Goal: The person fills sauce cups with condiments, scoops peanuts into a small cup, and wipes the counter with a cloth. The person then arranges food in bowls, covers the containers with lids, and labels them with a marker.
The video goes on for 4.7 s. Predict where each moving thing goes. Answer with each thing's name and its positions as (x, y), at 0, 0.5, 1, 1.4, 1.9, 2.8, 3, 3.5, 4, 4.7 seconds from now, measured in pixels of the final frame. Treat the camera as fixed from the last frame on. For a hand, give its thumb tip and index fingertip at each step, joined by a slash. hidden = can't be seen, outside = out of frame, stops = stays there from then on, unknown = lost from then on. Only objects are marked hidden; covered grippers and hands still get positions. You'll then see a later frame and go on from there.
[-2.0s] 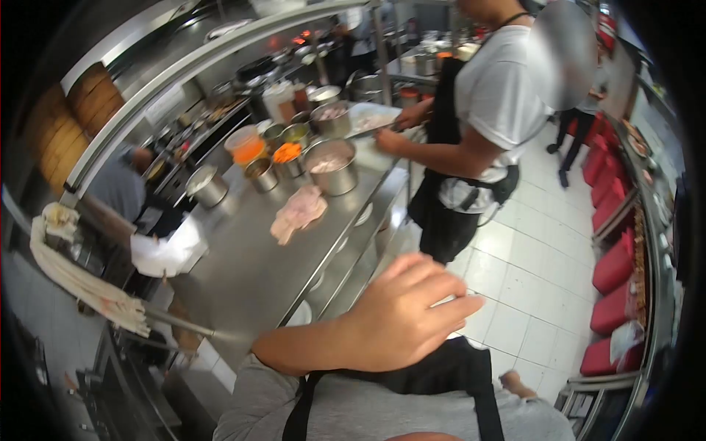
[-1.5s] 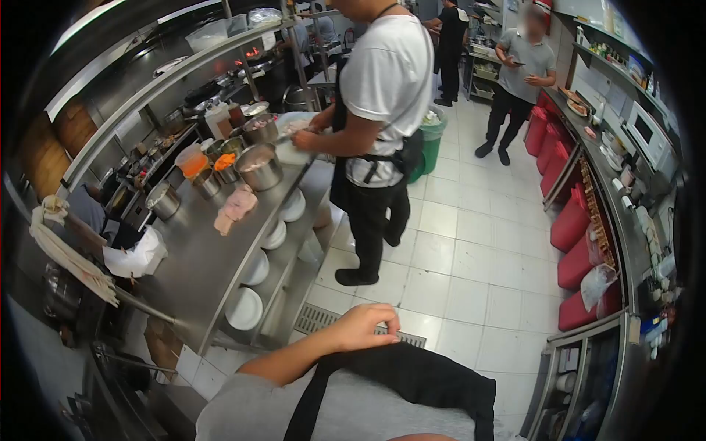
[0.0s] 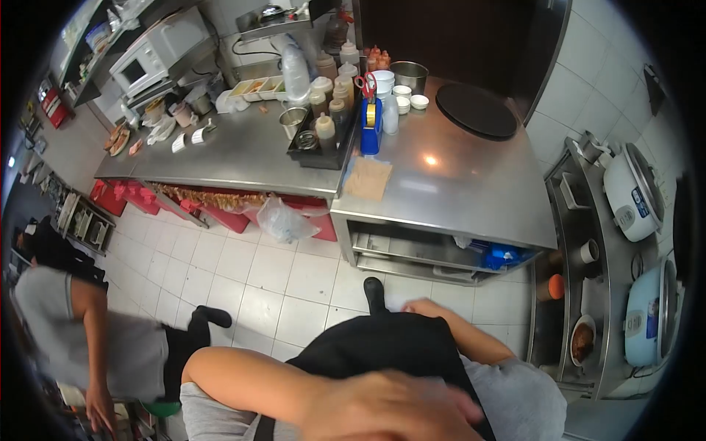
small white sauce cup: (419, 101) (419, 101) (418, 107) (417, 80) (272, 101) (229, 128) stops
left hand: outside/(463, 434) (267, 219)/(269, 216) (321, 289)/(320, 292) (305, 279)/(300, 276) (211, 174)/(202, 164) (190, 156)/(185, 151) stops
right hand: (404, 317)/(401, 310) (424, 109)/(425, 112) (422, 108)/(425, 109) (425, 79)/(426, 76) (288, 99)/(281, 94) (240, 88)/(243, 88) (243, 90)/(248, 88) (239, 80)/(244, 78) (241, 92)/(245, 84) (241, 84)/(246, 80)

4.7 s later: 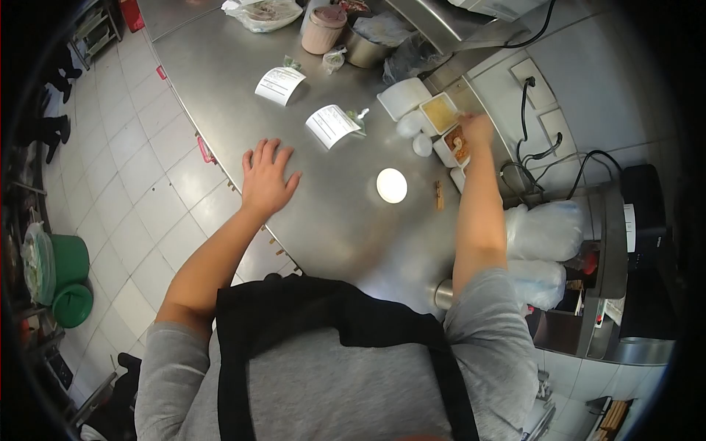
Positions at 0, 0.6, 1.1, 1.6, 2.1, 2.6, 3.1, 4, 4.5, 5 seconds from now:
steel jug with black lid: hidden hidden hidden hidden outside outside outside (410, 216) (415, 232) (414, 230)
left hand: (295, 173)/(289, 148) (296, 174)/(290, 150) (296, 175)/(290, 152) (283, 173)/(277, 137) (211, 75)/(208, 54) (210, 75)/(210, 55) (202, 72)/(201, 57) stops
right hand: (457, 117)/(465, 118) (401, 182)/(404, 183) (400, 186)/(403, 182) (371, 106)/(369, 90) outside outside outside (438, 208)/(448, 194) (442, 216)/(447, 203) (437, 208)/(440, 196)

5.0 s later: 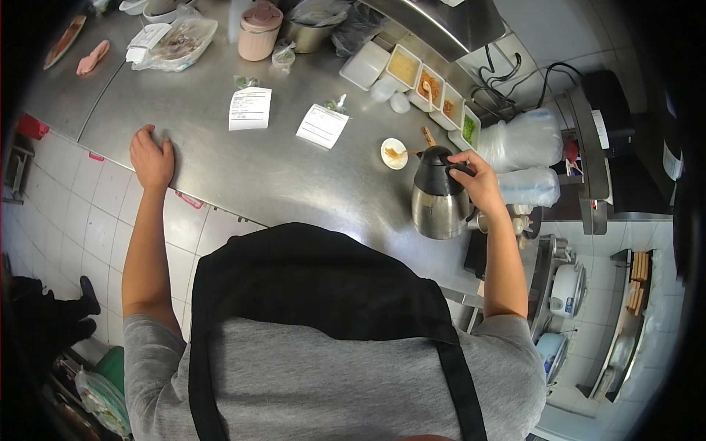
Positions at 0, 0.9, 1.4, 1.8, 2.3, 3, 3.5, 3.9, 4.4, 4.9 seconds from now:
small white sauce cup: (394, 153) (394, 153) (394, 153) (394, 153) (394, 153) (394, 153) (394, 153) (394, 153) (395, 154) (413, 178)
steel jug with black lid: (439, 193) (441, 195) (441, 187) (425, 173) (176, 46) outside outside outside hidden hidden
left hand: (163, 138)/(150, 127) (164, 137)/(149, 126) (165, 136)/(149, 121) (168, 138)/(152, 121) (163, 143)/(152, 134) (162, 143)/(151, 129) (166, 141)/(154, 127) (173, 140)/(158, 125) (252, 173)/(237, 149) (301, 195)/(290, 169)
right hand: (453, 172)/(452, 161) (462, 178)/(463, 163) (474, 190)/(491, 174) (472, 187)/(501, 175) (213, 7)/outside outside outside (179, 103)/(180, 71) (391, 168)/(421, 144) (408, 197)/(437, 170)

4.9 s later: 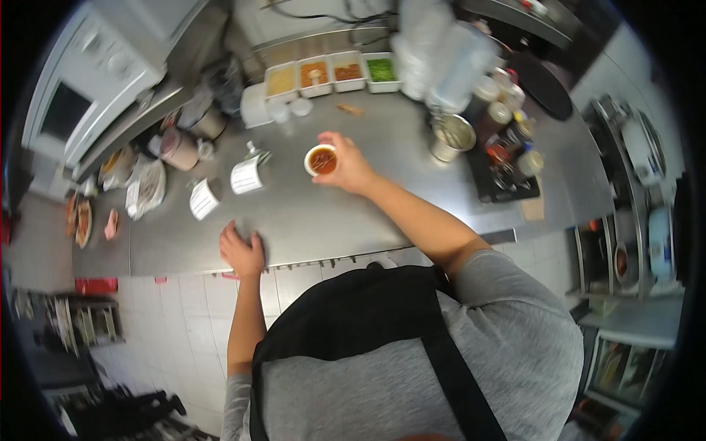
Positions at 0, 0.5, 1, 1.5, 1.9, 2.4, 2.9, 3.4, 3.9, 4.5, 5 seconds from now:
small white sauce cup: (321, 161) (504, 230) (576, 172) (539, 112) (526, 110) stops
dark sauce squeeze bottle: (518, 132) (518, 132) (518, 132) (518, 132) (518, 132) (518, 132) (518, 132) (541, 119) (556, 127) (551, 113) (553, 115)
left hand: (254, 234)/(232, 222) (259, 240)/(242, 231) (341, 222)/(323, 211) (376, 212)/(358, 201) stops
right hand: (318, 181)/(323, 139) (492, 251)/(512, 198) (570, 183)/(579, 154) (534, 120)/(540, 102) (523, 116)/(528, 100) (530, 191)/(528, 185) (551, 156)/(535, 136) (549, 125)/(537, 101) (547, 124)/(546, 113) stops

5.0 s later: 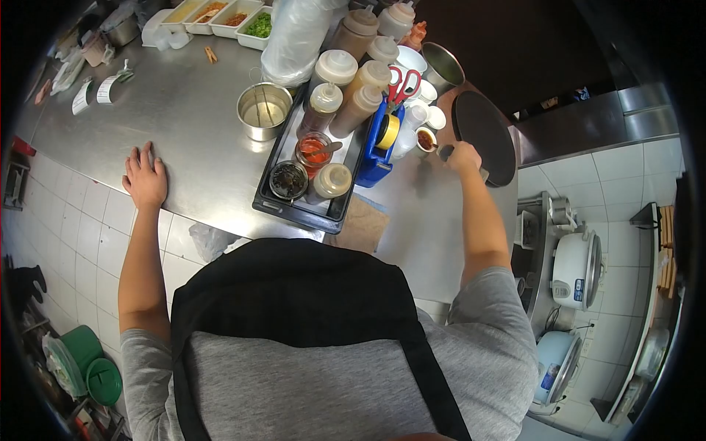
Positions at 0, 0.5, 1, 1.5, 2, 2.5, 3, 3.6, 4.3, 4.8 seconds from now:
dark sauce squeeze bottle: (463, 162) (455, 144) (453, 157) (453, 167) (401, 129) (353, 134) stops
reddish-brown sauce squeeze bottle: (321, 109) (321, 109) (321, 109) (321, 109) (321, 109) (321, 109) (323, 103) (491, 132) (468, 156) (464, 121)
right hand: (447, 166)/(453, 153) (464, 135)/(468, 119) (441, 164)/(453, 149) (442, 159)/(451, 148) (408, 143)/(428, 103) (340, 131)/(362, 99) (318, 109)/(343, 80) (476, 107)/(500, 115) (444, 154)/(469, 144) (496, 116)/(488, 101)

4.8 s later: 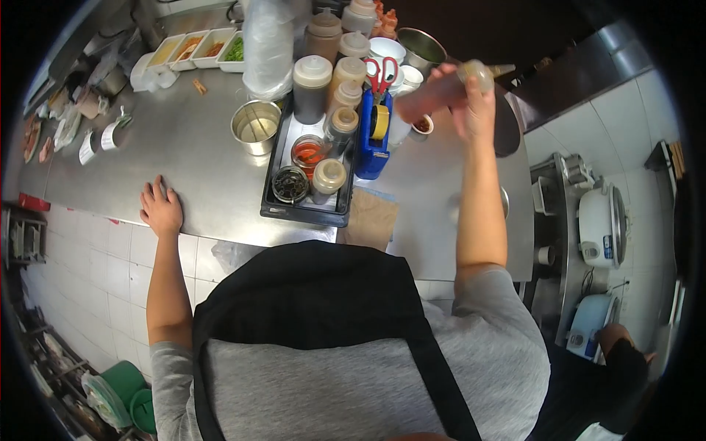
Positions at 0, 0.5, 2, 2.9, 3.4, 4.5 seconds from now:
reddish-brown sauce squeeze bottle: (443, 93) (304, 93) (308, 112) stops
tan and blue cloth: (371, 218) (371, 218) (445, 154) (485, 256) (366, 227) (370, 217)
right hand: (468, 78)/(460, 67) (297, 113)/(312, 82) (426, 153)/(439, 141) (478, 264)/(483, 257) (355, 232)/(367, 202) (410, 177)/(420, 174)

